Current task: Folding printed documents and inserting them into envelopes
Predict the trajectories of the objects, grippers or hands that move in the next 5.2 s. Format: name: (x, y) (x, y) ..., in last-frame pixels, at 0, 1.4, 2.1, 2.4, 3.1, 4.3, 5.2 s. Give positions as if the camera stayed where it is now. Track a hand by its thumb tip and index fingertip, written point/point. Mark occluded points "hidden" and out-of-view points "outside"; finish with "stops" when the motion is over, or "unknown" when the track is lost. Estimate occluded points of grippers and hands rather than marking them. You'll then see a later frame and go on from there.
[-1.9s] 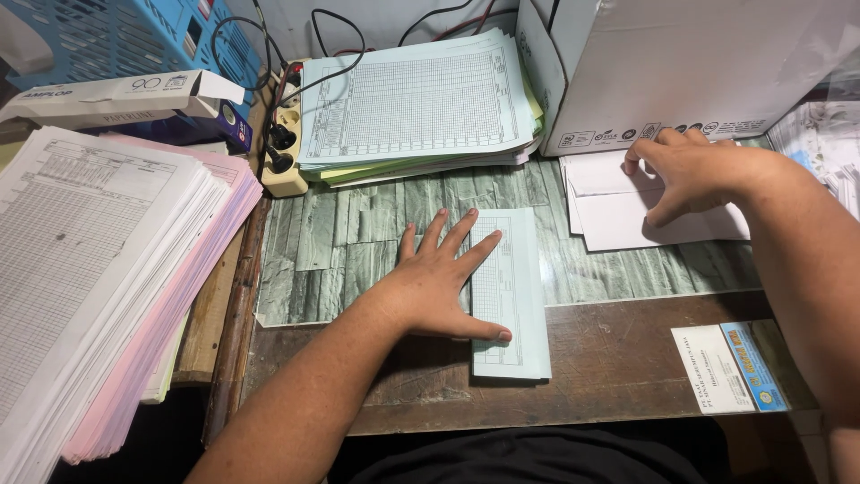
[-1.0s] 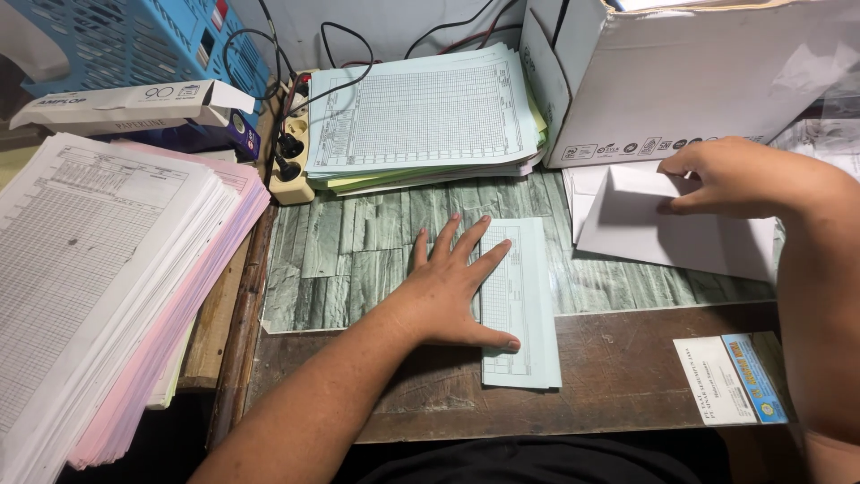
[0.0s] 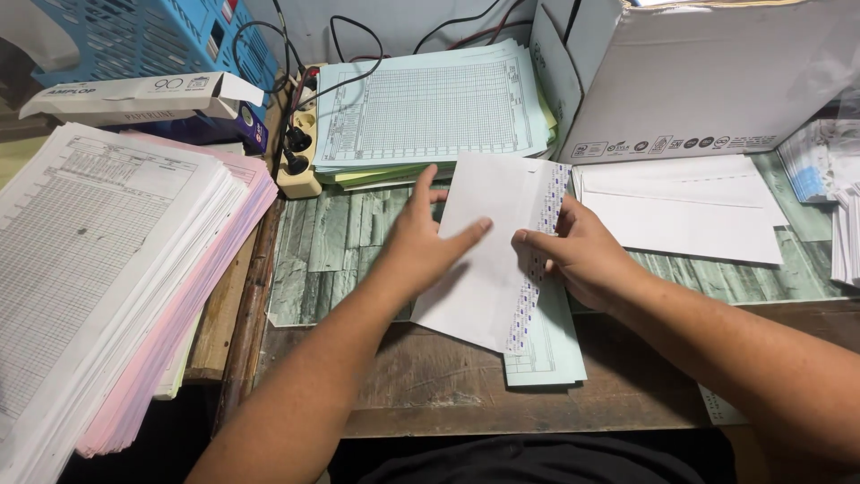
light green printed form: (546, 323) (528, 307) (592, 214) (564, 217) (545, 207) (519, 237) (527, 234)
white envelope: (490, 253) (462, 244) (450, 233) (455, 235) (448, 218) (449, 226) (474, 232)
left hand: (486, 228)/(429, 167) (461, 237)/(425, 164) (468, 232)/(397, 163) (478, 227)/(402, 161) (470, 213)/(388, 154) (482, 223)/(398, 155) (457, 214)/(443, 173)
right hand: (511, 236)/(520, 211) (548, 290)/(507, 272) (659, 196)/(528, 172) (568, 212)/(507, 189) (551, 213)/(538, 200) (535, 239)/(524, 241) (537, 218)/(527, 224)

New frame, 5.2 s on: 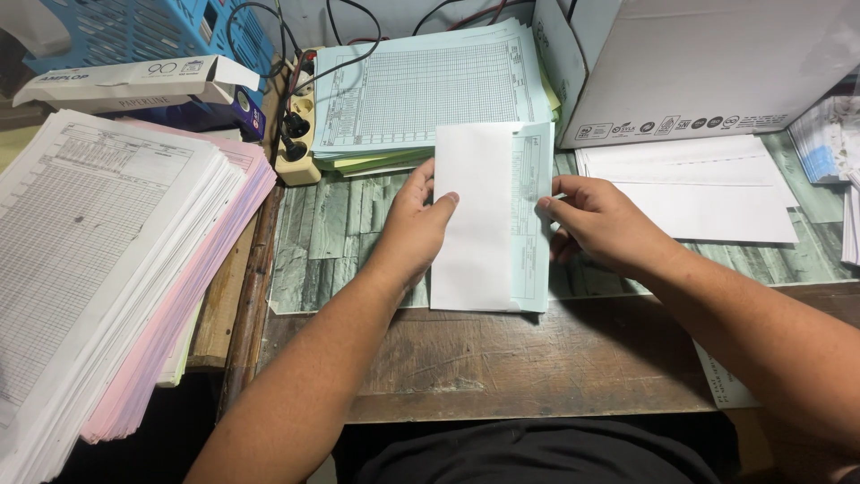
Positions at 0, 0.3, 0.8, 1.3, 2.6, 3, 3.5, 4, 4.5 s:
white envelope: (476, 216) (505, 232) (495, 230) (484, 220) (433, 265) (315, 247) (300, 261) stops
left hand: (458, 199)/(444, 157) (484, 220)/(473, 169) (491, 228)/(462, 170) (477, 213)/(445, 168) (467, 241)/(436, 189) (373, 244)/(380, 214) (356, 233)/(327, 207) (359, 234)/(322, 200) (399, 162)/(411, 135)
right hand: (540, 201)/(530, 208) (521, 209)/(508, 217) (524, 221)/(517, 213) (558, 168)/(538, 203) (530, 239)/(513, 208) (530, 235)/(513, 211) (532, 237)/(513, 216) stops

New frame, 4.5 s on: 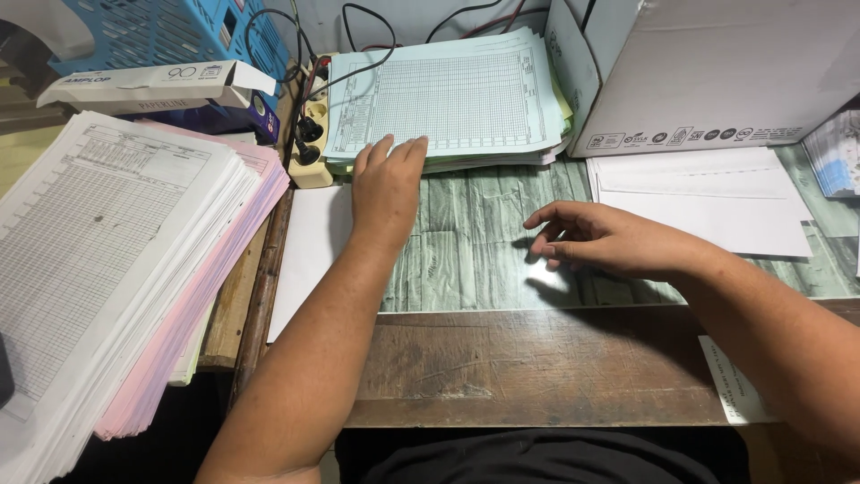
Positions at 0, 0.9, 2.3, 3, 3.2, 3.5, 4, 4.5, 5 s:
light green printed form: (441, 97) (503, 167) (491, 311) (538, 272) (535, 272) (494, 265) (480, 268) (471, 266) (469, 266)
left hand: (410, 168)/(423, 142) (478, 177)/(491, 196) (446, 294)/(473, 250) (497, 282)/(488, 215) (507, 299)/(492, 214) (463, 293)/(484, 213) (463, 297)/(488, 225) (472, 285)/(475, 206) (505, 311)/(487, 214)
right hand: (542, 249)/(523, 229) (566, 231)/(553, 197) (605, 212)/(583, 184) (608, 219)/(624, 184) (611, 227)/(629, 163) (606, 230)/(603, 183) (575, 245)/(570, 203) (532, 265)/(531, 231) (526, 282)/(528, 215)

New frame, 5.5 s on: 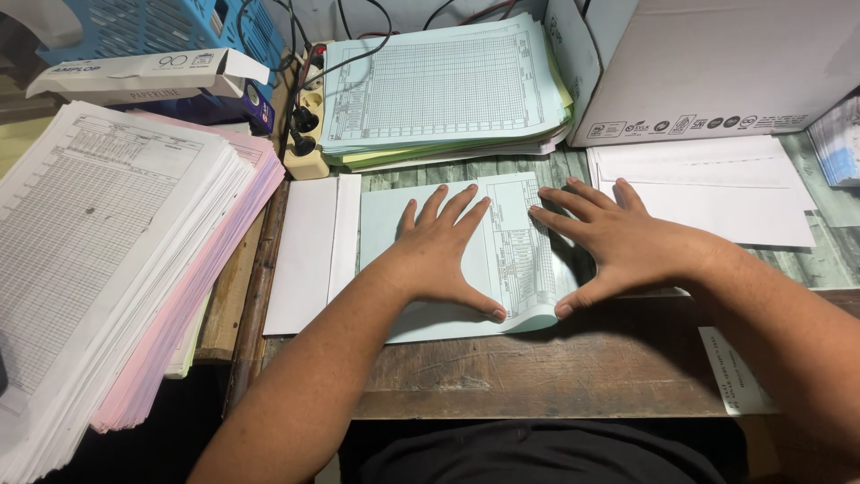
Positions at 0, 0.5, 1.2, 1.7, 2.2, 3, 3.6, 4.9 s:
light green printed form: (470, 255) (468, 257) (470, 256) (505, 211) (484, 263) (473, 257) (473, 263) (517, 227)
left hand: (502, 323)/(486, 197) (506, 320)/(485, 203) (508, 321)/(483, 190) (345, 143)/(363, 140) (476, 261)/(487, 225) (470, 236)/(479, 177) (496, 350)/(486, 213) (515, 244)/(432, 135)
right hand: (562, 319)/(528, 208) (545, 312)/(528, 207) (537, 242)/(533, 169) (597, 206)/(606, 201) (586, 272)/(547, 271) (520, 273)/(519, 238) (530, 339)/(522, 218) (552, 215)/(539, 167)

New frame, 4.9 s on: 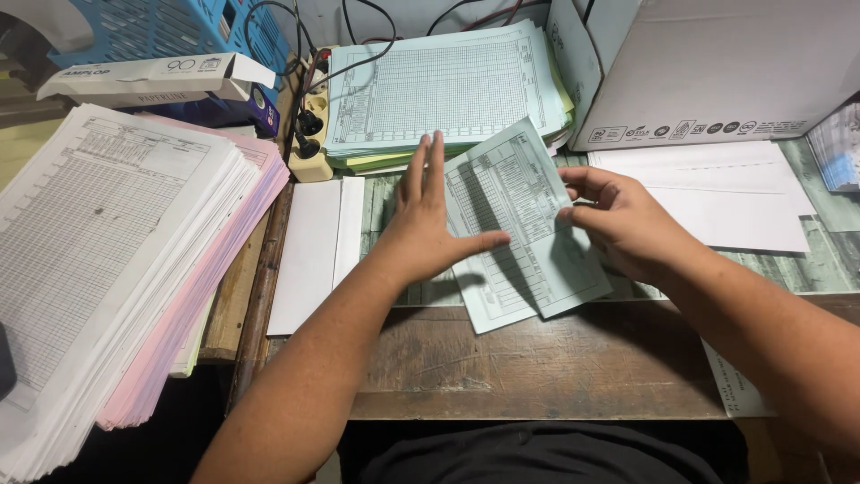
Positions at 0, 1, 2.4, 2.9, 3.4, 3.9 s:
light green printed form: (517, 229) (497, 260) (493, 256) (523, 258) (518, 259) (516, 262)
left hand: (516, 245)/(434, 137) (463, 195)/(418, 170) (455, 218)/(432, 177) (476, 206)/(489, 187) (499, 277)/(498, 223) (509, 352)/(512, 197)
right hand: (552, 217)/(539, 169) (565, 265)/(538, 265) (549, 272)/(504, 242) (540, 271)/(528, 235) (556, 247)/(543, 209) (540, 329)/(519, 222)

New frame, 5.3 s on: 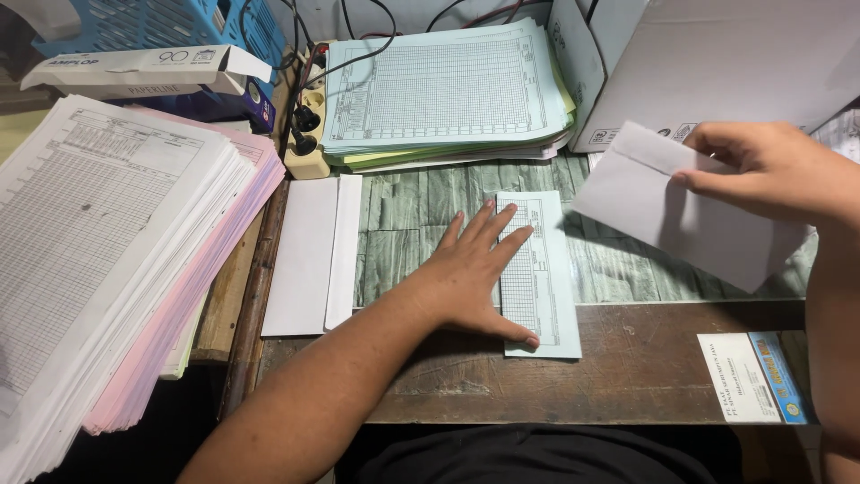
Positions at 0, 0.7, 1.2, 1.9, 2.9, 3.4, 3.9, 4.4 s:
light green printed form: (536, 274) (566, 322) (566, 322) (566, 322) (567, 312) (556, 312) (553, 321) (560, 316)
white envelope: (685, 208) (515, 233) (508, 239) (521, 236) (470, 216) (471, 216) (471, 215) (476, 211)
left hand: (533, 348)/(530, 225) (474, 191)/(486, 177) (496, 223)/(481, 177) (518, 265)/(478, 152) (475, 223)/(423, 140) (480, 222)/(422, 140) stops
right hand: (681, 174)/(695, 180) (549, 218)/(549, 181) (545, 225)/(544, 191) (532, 242)/(533, 215) (572, 292)/(535, 268) (558, 272)/(554, 266) (562, 326)/(540, 271) (569, 311)/(550, 285)

